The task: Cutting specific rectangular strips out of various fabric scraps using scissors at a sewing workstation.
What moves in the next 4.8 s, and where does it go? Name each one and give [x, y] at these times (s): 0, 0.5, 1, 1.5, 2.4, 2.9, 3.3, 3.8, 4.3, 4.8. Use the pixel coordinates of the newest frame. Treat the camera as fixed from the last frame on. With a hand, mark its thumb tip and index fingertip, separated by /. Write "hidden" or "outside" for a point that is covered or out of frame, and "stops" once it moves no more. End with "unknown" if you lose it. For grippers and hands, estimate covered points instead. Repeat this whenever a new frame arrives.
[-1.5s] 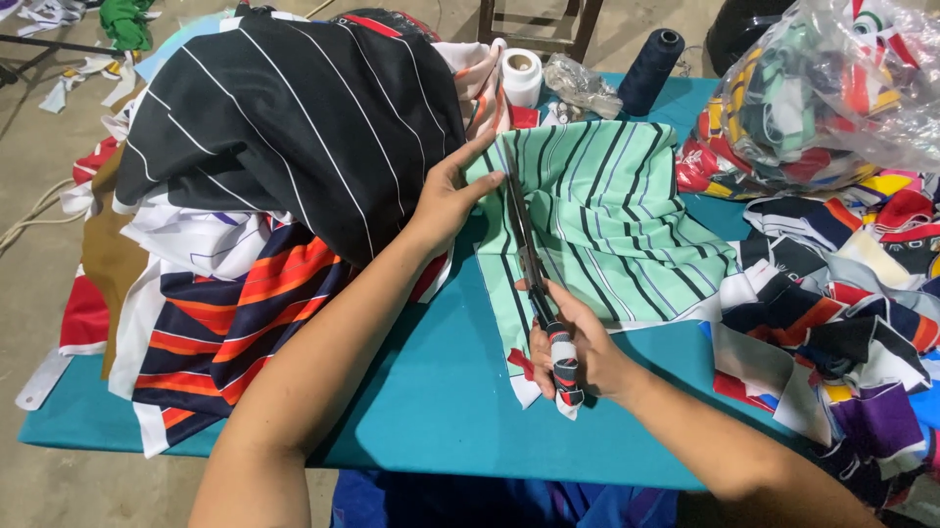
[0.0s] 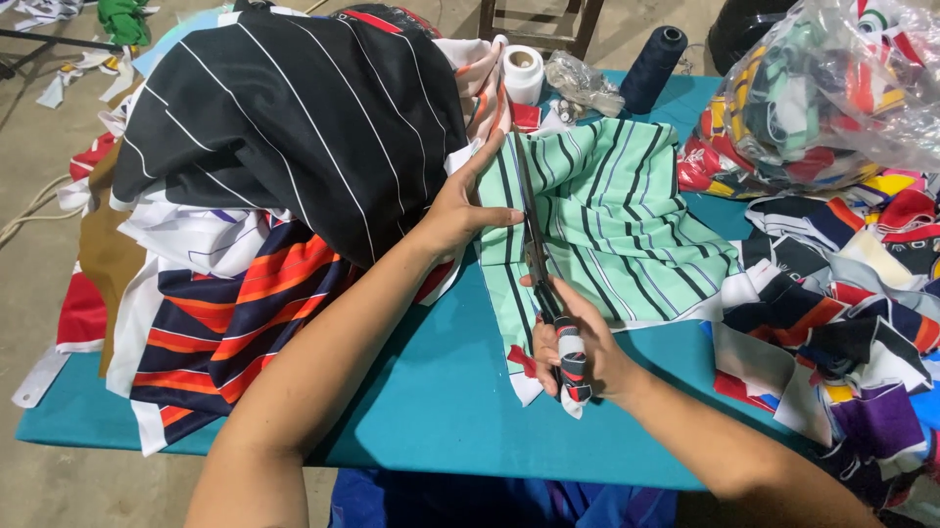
left hand: [527, 217]/[505, 123] [509, 182]/[494, 122] [522, 207]/[500, 127] [524, 210]/[498, 125] [537, 226]/[512, 136] [539, 233]/[518, 142] [537, 236]/[519, 143] [538, 238]/[521, 144] [507, 171]/[514, 147] [466, 138]/[486, 128]
right hand: [559, 356]/[523, 278] [559, 366]/[517, 278] [548, 332]/[522, 278] [554, 329]/[523, 278] [558, 328]/[528, 275] [558, 334]/[531, 273] [555, 321]/[531, 271] [550, 316]/[533, 269] [543, 323]/[526, 273] [545, 337]/[518, 282]

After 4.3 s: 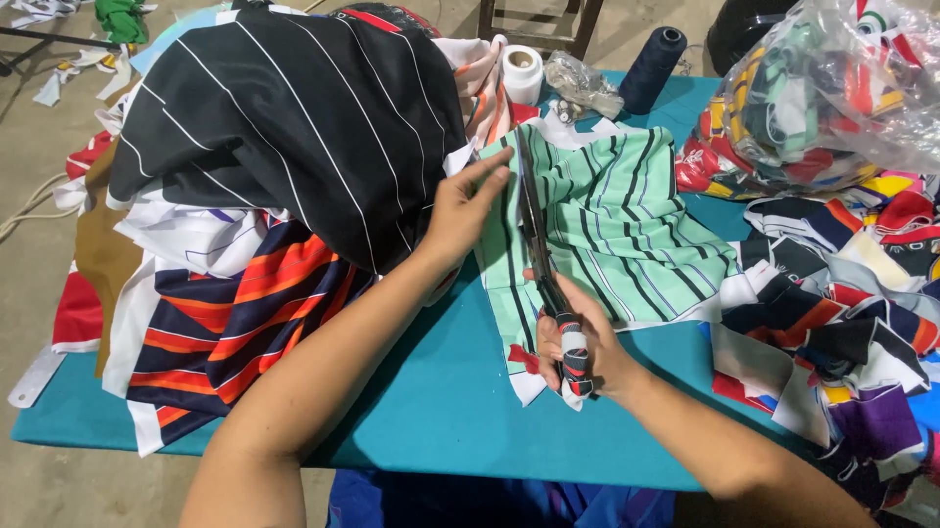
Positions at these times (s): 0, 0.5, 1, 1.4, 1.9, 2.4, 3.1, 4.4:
large scissors with fabric-wrapped handles: [542, 271] [526, 279] [532, 277] [618, 307] [707, 203] [691, 152] [669, 149] [607, 174]
mint green striped fabric: [599, 229] [592, 234] [591, 233] [583, 233] [584, 235] [587, 237] [578, 235] [596, 241]
left hand: [506, 172]/[513, 147] [465, 138]/[485, 128] [452, 149]/[466, 122] [454, 160]/[480, 141] [493, 179]/[516, 174] [501, 197]/[525, 194] [497, 195]/[507, 162] unknown
right hand: [542, 324]/[525, 274] [544, 339]/[517, 283] [559, 333]/[518, 289] [642, 379]/[605, 302] [686, 274]/[710, 187] [671, 238]/[706, 151] [657, 226]/[698, 173] [619, 251]/[641, 176]

